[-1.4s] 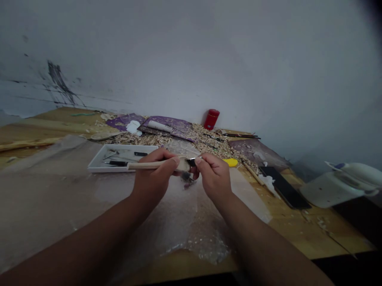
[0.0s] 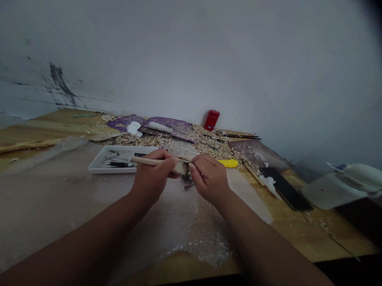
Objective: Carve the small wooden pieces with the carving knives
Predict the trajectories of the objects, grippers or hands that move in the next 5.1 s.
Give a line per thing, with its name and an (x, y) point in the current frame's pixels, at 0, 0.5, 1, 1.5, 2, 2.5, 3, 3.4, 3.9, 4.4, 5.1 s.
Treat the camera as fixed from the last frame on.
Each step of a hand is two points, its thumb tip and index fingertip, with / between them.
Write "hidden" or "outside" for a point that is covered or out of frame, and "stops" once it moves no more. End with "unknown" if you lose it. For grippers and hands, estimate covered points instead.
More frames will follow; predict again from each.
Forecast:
small carved wooden spoon: (162, 163) (167, 158) (173, 166) (175, 171) (174, 172) (174, 172) (174, 171) (174, 172) (175, 176) (177, 180) (174, 174)
small black carving blade: (191, 164) (187, 167) (184, 175) (185, 178) (184, 180) (183, 181) (187, 177) (186, 176) (185, 184) (182, 187) (183, 180)
left hand: (177, 159)/(176, 164) (172, 149)/(175, 159) (173, 152)/(177, 171) (178, 154)/(181, 173) (178, 154)/(179, 174) (179, 154)/(179, 174) (178, 153)/(176, 174) (179, 153)/(178, 175) (187, 159)/(187, 184) (188, 161)/(190, 183) (181, 155)/(183, 177)
right hand: (192, 166)/(191, 174) (190, 162)/(190, 173) (187, 170)/(189, 185) (187, 172)/(189, 186) (186, 173)/(189, 188) (186, 175)/(190, 189) (189, 173)/(190, 187) (189, 171)/(191, 185) (187, 177)/(188, 191) (185, 181)/(190, 193) (185, 174)/(187, 187)

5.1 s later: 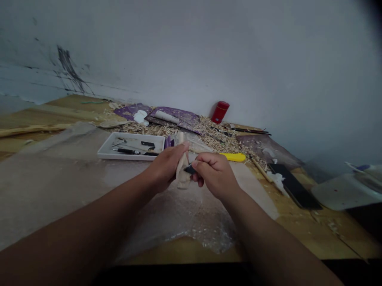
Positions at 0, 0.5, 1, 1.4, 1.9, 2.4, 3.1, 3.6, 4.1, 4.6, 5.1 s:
small carved wooden spoon: (182, 163) (184, 164) (184, 166) (183, 164) (182, 162) (183, 163) (183, 161) (191, 171) (202, 163) (188, 145) (189, 148)
small black carving blade: (190, 169) (191, 172) (191, 176) (192, 172) (191, 168) (191, 170) (198, 160) (203, 140) (223, 133) (207, 138) (214, 137)
left hand: (190, 144)/(191, 167) (193, 146)/(193, 170) (196, 149)/(195, 174) (193, 147)/(195, 172) (189, 143)/(188, 167) (191, 144)/(189, 167) (191, 142)/(191, 162) (199, 159)/(197, 180) (205, 166)/(200, 171) (185, 141)/(182, 144) (198, 156)/(197, 154)
right hand: (193, 163)/(194, 177) (194, 165)/(196, 178) (193, 168)/(197, 182) (194, 165)/(197, 178) (193, 162)/(195, 174) (193, 160)/(195, 174) (203, 154)/(200, 165) (208, 141)/(201, 147) (228, 136)/(221, 145) (212, 141)/(208, 149) (218, 138)/(212, 147)

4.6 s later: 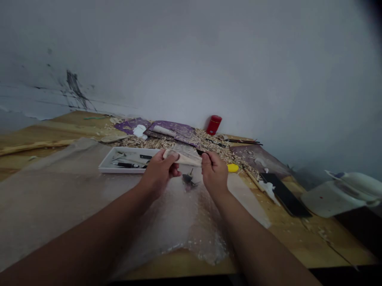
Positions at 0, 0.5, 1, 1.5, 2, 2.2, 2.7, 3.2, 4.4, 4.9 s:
small carved wooden spoon: (184, 160) (184, 163) (180, 168) (183, 171) (184, 173) (184, 174) (184, 174) (187, 178) (183, 162) (181, 159)
small black carving blade: (201, 153) (206, 152) (188, 169) (189, 167) (190, 172) (190, 171) (191, 172) (193, 167) stops
left hand: (181, 157)/(178, 159) (192, 170)/(192, 168) (190, 173)/(191, 177) (193, 177)/(191, 188) (193, 179)/(191, 190) (193, 181)/(191, 191) (196, 182)/(195, 187) (192, 190)/(195, 191) (195, 171)/(194, 173) (192, 169)/(188, 173)
right hand: (205, 156)/(202, 163) (209, 153)/(205, 161) (193, 165)/(193, 176) (195, 167)/(196, 179) (194, 165)/(194, 177) (195, 165)/(195, 178) (194, 166)/(197, 179) (197, 164)/(199, 177) (198, 167)/(193, 171) (195, 170)/(190, 162)

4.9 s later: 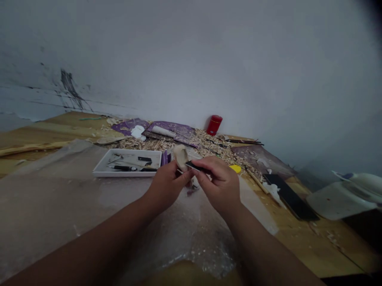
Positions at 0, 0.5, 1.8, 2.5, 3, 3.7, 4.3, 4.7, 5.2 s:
small black carving blade: (195, 166) (192, 166) (189, 174) (190, 169) (188, 174) (189, 169) (188, 175) (190, 171) (189, 170)
left hand: (193, 171)/(189, 175) (190, 171)/(188, 173) (186, 171)/(187, 171) (187, 171)/(186, 170) (183, 171)/(185, 170) (187, 170)/(184, 170) (182, 172)/(185, 171) (185, 171)/(185, 170) (187, 172)/(187, 169)
right hand: (197, 172)/(192, 164) (196, 170)/(193, 165) (190, 170)/(194, 178) (193, 171)/(194, 181) (188, 171)/(193, 177) (193, 172)/(192, 179) (188, 172)/(192, 178) (192, 174)/(193, 181) (192, 173)/(194, 181)

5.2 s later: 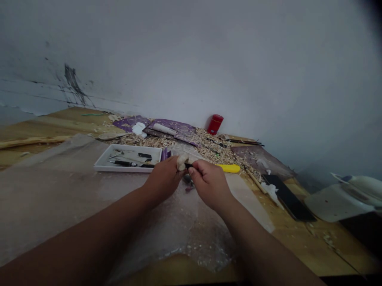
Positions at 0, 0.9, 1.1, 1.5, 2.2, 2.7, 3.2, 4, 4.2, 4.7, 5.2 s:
small black carving blade: (188, 166) (188, 168) (190, 165) (187, 172) (190, 166) (189, 167) (188, 172) (187, 173) (188, 174) (191, 165) (189, 167)

